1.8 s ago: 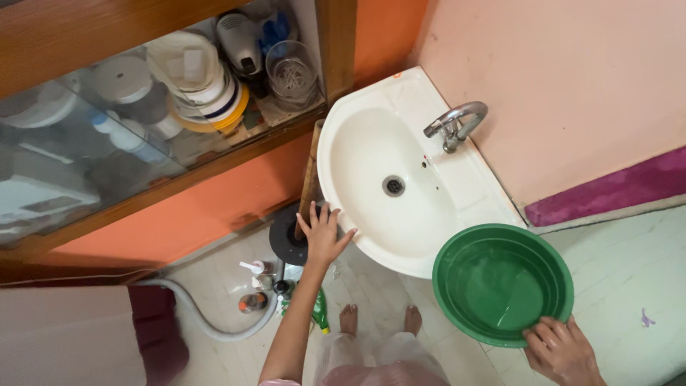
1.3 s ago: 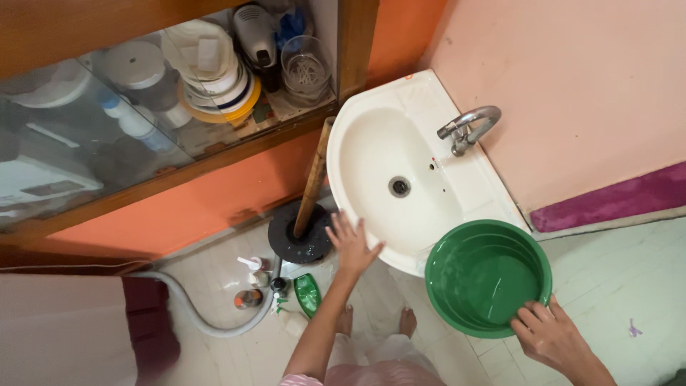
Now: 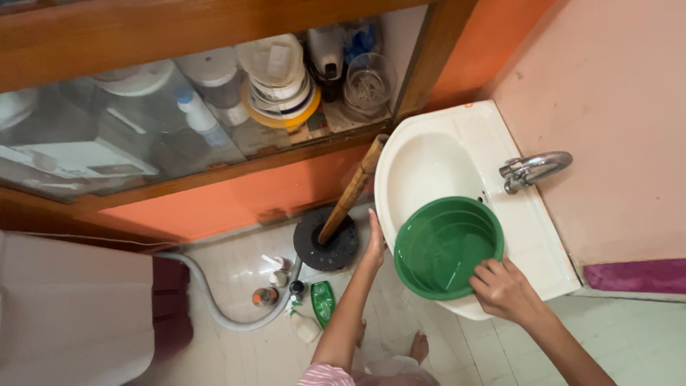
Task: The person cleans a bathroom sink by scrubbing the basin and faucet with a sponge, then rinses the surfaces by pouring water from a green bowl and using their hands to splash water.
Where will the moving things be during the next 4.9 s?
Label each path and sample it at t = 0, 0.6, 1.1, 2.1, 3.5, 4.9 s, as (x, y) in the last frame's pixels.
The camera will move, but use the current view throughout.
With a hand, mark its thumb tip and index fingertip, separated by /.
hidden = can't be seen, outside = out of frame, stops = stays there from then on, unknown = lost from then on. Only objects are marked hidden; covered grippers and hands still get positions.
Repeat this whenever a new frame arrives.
green plastic bowl: (448, 248) (463, 249) (424, 215) (417, 192) (444, 158) (455, 209)
left hand: (370, 212)/(388, 213) (371, 202)/(366, 205) (369, 202)/(346, 188) (374, 154)/(370, 137) (383, 145)/(383, 143) (390, 228)/(389, 197)
right hand: (479, 289)/(479, 283) (489, 295)/(489, 282) (441, 245)/(443, 225) (424, 224)/(433, 205) (435, 185)/(453, 182) (465, 249)/(465, 234)

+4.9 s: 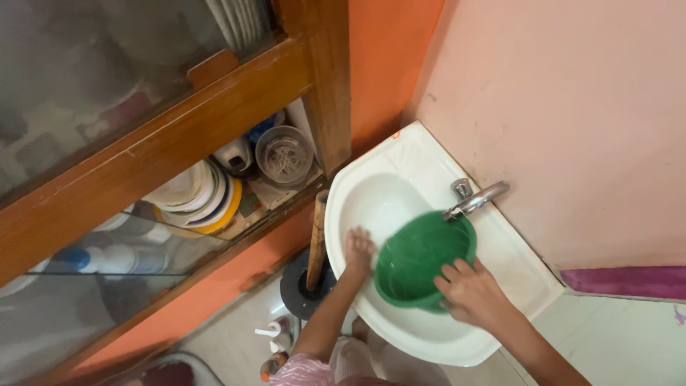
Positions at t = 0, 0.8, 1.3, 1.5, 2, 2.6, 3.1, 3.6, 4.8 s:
green plastic bowl: (424, 261) (457, 313) (468, 284) (475, 332) (490, 278) (496, 326) (530, 202) (532, 249) (648, 375)
left hand: (372, 270)/(362, 236) (401, 247)/(389, 241) (389, 237)/(382, 234) (399, 231)/(395, 228) (435, 204)/(440, 206) (429, 196)/(439, 202) (455, 193)/(457, 193) (412, 246)/(403, 234) (556, 358)/(540, 340)
right hand: (447, 304)/(442, 287) (473, 332)/(487, 306) (480, 330)/(498, 319) (503, 361)/(520, 334) (523, 311)/(549, 293) (558, 352)/(568, 324) (597, 250)/(578, 227) (586, 310)/(566, 278) outside

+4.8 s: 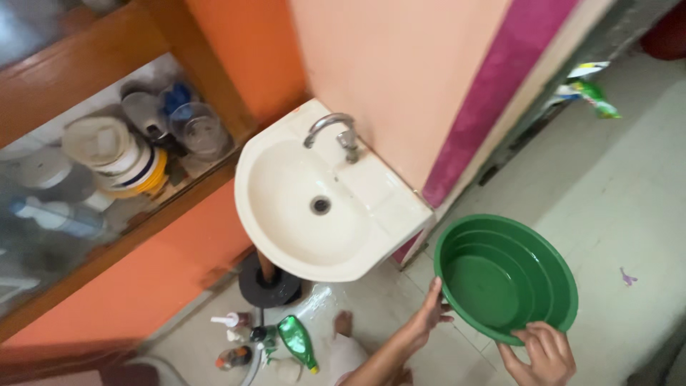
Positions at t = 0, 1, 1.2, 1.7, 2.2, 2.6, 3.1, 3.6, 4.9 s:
green plastic bowl: (505, 279) (640, 248) (647, 217) (644, 112) (569, 50) (521, 48) (517, 38) (516, 36) (535, 42)
left hand: (436, 278)/(441, 277) (594, 248)/(573, 241) (605, 223)/(594, 220) (599, 147)/(594, 148) (561, 68)/(535, 73) (521, 58)/(496, 74) (514, 48)/(492, 60) (513, 46)/(491, 59) (531, 47)/(509, 67)
right hand: (503, 334)/(514, 331) (677, 303)/outside outside outside (624, 47)/(628, 39) outside outside outside outside

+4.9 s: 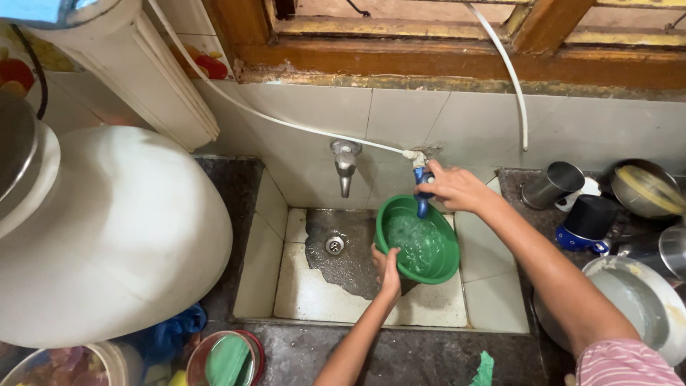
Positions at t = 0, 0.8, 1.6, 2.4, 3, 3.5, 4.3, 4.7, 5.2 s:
green plastic bowl: (417, 239) (392, 236) (427, 351) outside outside outside outside outside outside
blue tap handle: (427, 179) (413, 184) (413, 184) (413, 184) (413, 184) hidden hidden hidden hidden
left hand: (397, 248)/(373, 245) (378, 259)/(356, 255) outside/(379, 352) outside outside outside outside outside outside
right hand: (435, 199)/(419, 192) (409, 233)/(443, 190) outside outside outside outside outside outside outside

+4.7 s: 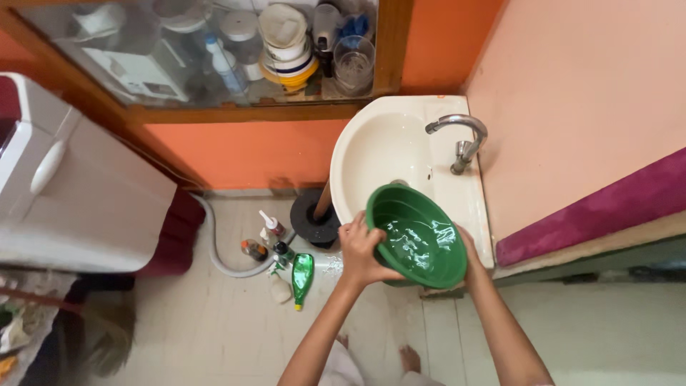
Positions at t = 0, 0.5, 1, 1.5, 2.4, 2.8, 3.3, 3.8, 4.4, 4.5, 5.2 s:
green plastic bowl: (416, 236) (355, 237) (334, 237) (271, 231) (327, 240) (346, 225) (325, 194) (254, 180) (224, 181) (218, 182) (255, 185)
left hand: (408, 274)/(379, 241) (348, 284)/(325, 247) (327, 283)/(302, 248) (269, 278)/(231, 252) (314, 285)/(291, 250) (334, 270)/(312, 236) (308, 237)/(288, 204) (235, 210)/(215, 199) (202, 206)/(183, 198) (188, 197)/(176, 199) (229, 214)/(221, 199)
right hand: (454, 222)/(442, 227) (369, 247)/(372, 229) (383, 238)/(393, 226) (430, 241)/(414, 230) (320, 254)/(323, 239) (348, 255)/(356, 253) (492, 265)/(490, 263) (428, 260)/(424, 242) (377, 225)/(371, 207) (357, 190)/(347, 178) (273, 223)/(275, 204)

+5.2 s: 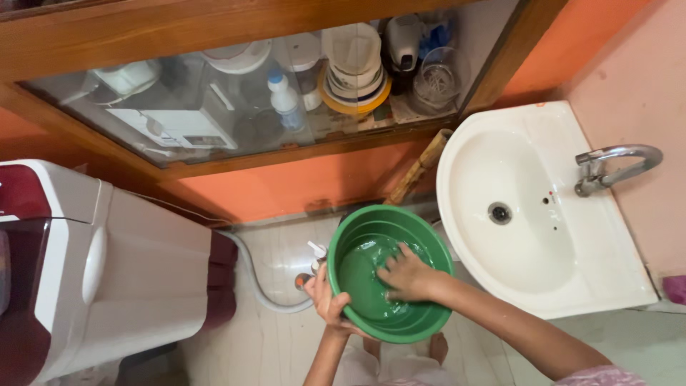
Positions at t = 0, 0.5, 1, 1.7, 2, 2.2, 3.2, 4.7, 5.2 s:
green plastic bowl: (390, 273) (436, 275) (558, 257) (573, 254) (565, 234) (557, 230) (514, 236) (523, 245) (522, 249)
left hand: (373, 322)/(348, 295) (401, 297)/(379, 293) (488, 294)/(482, 251) (528, 261)/(521, 255) (528, 238)/(523, 232) (425, 258)/(416, 258) (438, 171)/(445, 172) (418, 190)/(435, 198) (439, 138)/(444, 166)
right hand: (390, 296)/(382, 270) (496, 351)/(492, 307) (611, 316)/(619, 313) (616, 302)/(621, 301) (592, 290)/(601, 286) (576, 286)/(584, 282) (526, 289)/(529, 280) (532, 296)/(540, 287) (546, 288)/(549, 285)

